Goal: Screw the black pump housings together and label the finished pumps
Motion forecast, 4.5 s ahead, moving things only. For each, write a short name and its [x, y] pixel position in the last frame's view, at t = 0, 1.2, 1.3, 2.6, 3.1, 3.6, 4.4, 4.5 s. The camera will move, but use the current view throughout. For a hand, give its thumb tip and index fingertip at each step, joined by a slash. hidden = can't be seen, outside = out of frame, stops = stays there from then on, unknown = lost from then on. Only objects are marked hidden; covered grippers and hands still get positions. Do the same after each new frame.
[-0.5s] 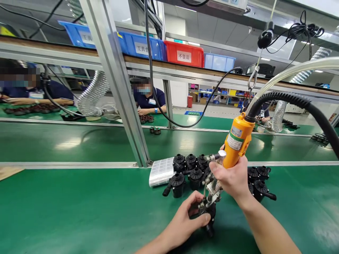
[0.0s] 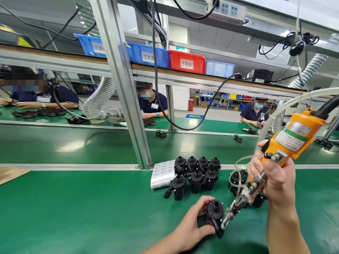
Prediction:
orange electric screwdriver: [281, 150] [228, 159] [237, 157] [308, 146] [265, 142] [263, 143] [243, 144] [248, 144]
black pump housing: [215, 213] [215, 217] [215, 216] [240, 190] stops
black pump housing: [210, 179] hidden hidden [217, 189] [215, 201] stops
left hand: [218, 233]/[215, 205] [220, 232]/[220, 204] [220, 234]/[217, 200] [224, 202]/[221, 173] [219, 218]/[215, 187] [221, 219]/[217, 191] stops
right hand: [259, 161]/[261, 145] [200, 180]/[215, 163] [214, 172]/[227, 159] [286, 148]/[284, 140] [243, 150]/[250, 143] [241, 151]/[248, 143] [223, 154]/[233, 148] [228, 153]/[238, 146]

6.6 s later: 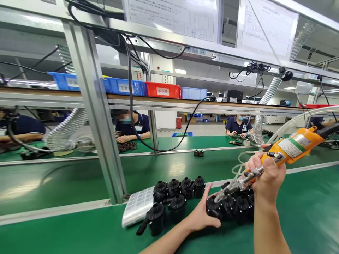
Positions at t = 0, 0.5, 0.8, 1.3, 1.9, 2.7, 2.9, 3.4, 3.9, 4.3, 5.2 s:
orange electric screwdriver: [281, 155] [287, 153] [277, 153] [245, 151] [226, 154] [250, 154] [242, 159] [225, 162] [211, 167] [271, 170] [247, 157]
black pump housing: [215, 208] [230, 204] [230, 204] [230, 204] [230, 204] hidden hidden hidden hidden hidden hidden
black pump housing: [199, 187] [199, 187] [201, 190] [200, 217] [199, 217] [198, 222] [200, 228] [199, 228] [197, 227] [200, 208] [209, 184]
black pump housing: [177, 208] [177, 208] [177, 208] [177, 208] [177, 208] [177, 208] [177, 208] [177, 208] [177, 208] [177, 208] [199, 227]
left hand: [222, 228]/[210, 185] [220, 210]/[225, 189] [204, 204]/[206, 186] [197, 221]/[196, 205] [202, 216]/[202, 206] [207, 244]/[205, 210] [211, 249]/[209, 215] [212, 246]/[212, 218] [212, 246]/[212, 209] [205, 233]/[201, 201] [195, 225]/[198, 221]
right hand: [263, 156]/[265, 149] [268, 154]/[271, 148] [261, 155]/[264, 147] [226, 159]/[235, 151] [206, 165]/[217, 157] [229, 165]/[238, 156] [224, 174]/[231, 158] [200, 179]/[213, 164] [188, 183]/[200, 173] [285, 166]/[272, 154] [229, 164]/[237, 154]

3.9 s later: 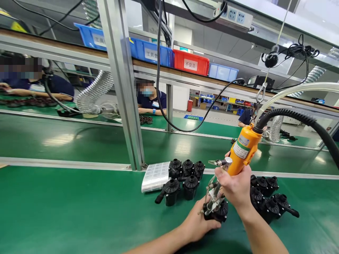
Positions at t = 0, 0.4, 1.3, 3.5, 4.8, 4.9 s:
orange electric screwdriver: [238, 157] [315, 175] [283, 154] [261, 156] [249, 159] [281, 162]
black pump housing: [217, 210] [217, 192] [234, 173] hidden hidden hidden
black pump housing: [190, 187] [190, 187] [211, 207] [215, 212] [214, 209] [212, 201]
left hand: [223, 227]/[223, 194] [214, 213]/[212, 184] [207, 205]/[209, 202] [223, 236]/[217, 190] [221, 231]/[214, 188] [215, 216]/[206, 183]
right hand: [214, 168]/[225, 160] outside/[315, 157] [262, 157]/[267, 149] [242, 169]/[247, 151] [225, 172]/[235, 159] [257, 170]/[262, 155]

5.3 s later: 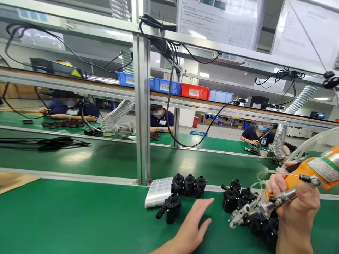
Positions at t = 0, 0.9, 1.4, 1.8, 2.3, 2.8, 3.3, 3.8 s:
orange electric screwdriver: [310, 174] [306, 170] [312, 171] [286, 168] [263, 165] [253, 163] [239, 161] [257, 161]
black pump housing: [200, 187] [215, 206] [210, 210] [210, 218] [209, 224] stops
left hand: [207, 220]/[214, 200] [203, 224]/[212, 190] [206, 204]/[210, 207] [207, 218]/[209, 202] [212, 222]/[211, 206] [213, 225]/[212, 207] [214, 225]/[212, 209] [214, 233]/[213, 207]
right hand: [298, 181]/[288, 168] [286, 173]/[284, 164] [295, 173]/[289, 163] [266, 171]/[269, 164] [242, 170]/[251, 161] [230, 173]/[242, 161] [219, 168]/[229, 166] [235, 168]/[245, 161]

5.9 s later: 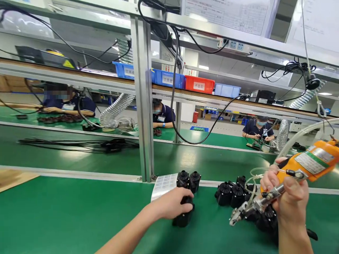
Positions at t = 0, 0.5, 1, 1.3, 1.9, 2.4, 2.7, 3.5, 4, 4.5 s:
orange electric screwdriver: [299, 168] [279, 165] [263, 161] [253, 159] [300, 168] [263, 163] [263, 165] [246, 167] [309, 178] [290, 171]
black pump housing: [183, 211] [217, 223] [217, 222] [218, 224] [222, 227] [224, 231] [224, 232] [224, 229] [238, 211] [238, 211]
black pump housing: [194, 181] [194, 181] [194, 181] [194, 181] [194, 181] [194, 181] [194, 181] [194, 181] [194, 181] [199, 194]
left hand: [189, 207]/[194, 199] [222, 222]/[222, 211] [225, 223]/[224, 213] [226, 221]/[224, 213] outside/[225, 215] outside/[232, 218] outside/[232, 218] outside/[233, 204] [220, 213]/[220, 198] [197, 213]/[207, 178]
right hand: [282, 172]/[281, 162] [255, 171]/[261, 163] [238, 172]/[250, 164] [230, 170]/[241, 164] [272, 175]/[282, 164] [241, 172]/[249, 159] [240, 179]/[250, 162] [222, 182]/[234, 168] [289, 173]/[296, 163] [270, 170]/[276, 162]

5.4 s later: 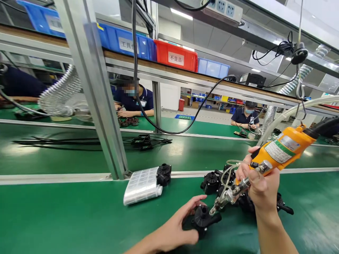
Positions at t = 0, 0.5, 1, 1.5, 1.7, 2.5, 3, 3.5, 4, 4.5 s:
orange electric screwdriver: [270, 158] [257, 157] [240, 154] [287, 160] [265, 160] [226, 165] [318, 174] [306, 170] [296, 165] [264, 158]
black pump housing: [200, 222] [203, 220] [203, 222] [209, 223] [208, 223] [210, 225] [189, 199] [194, 184] stops
black pump housing: [164, 174] [164, 174] [164, 174] [164, 174] [164, 174] [164, 174] [164, 174] [163, 176] [198, 221] [199, 221]
left hand: [199, 242]/[206, 199] [204, 232]/[207, 210] [205, 231]/[206, 214] [207, 247]/[209, 210] [210, 248]/[211, 211] [211, 247]/[214, 209] [192, 208]/[190, 191] [166, 169]/[170, 162] [202, 224]/[205, 214] [206, 221]/[207, 210]
right hand: [245, 166]/[252, 153] [228, 169]/[240, 156] [216, 168]/[227, 159] [269, 182]/[262, 160] [245, 176]/[246, 157] [194, 188]/[211, 169] outside/[309, 157] [324, 176]/[291, 156] [290, 172]/[276, 155] [239, 169]/[249, 153]

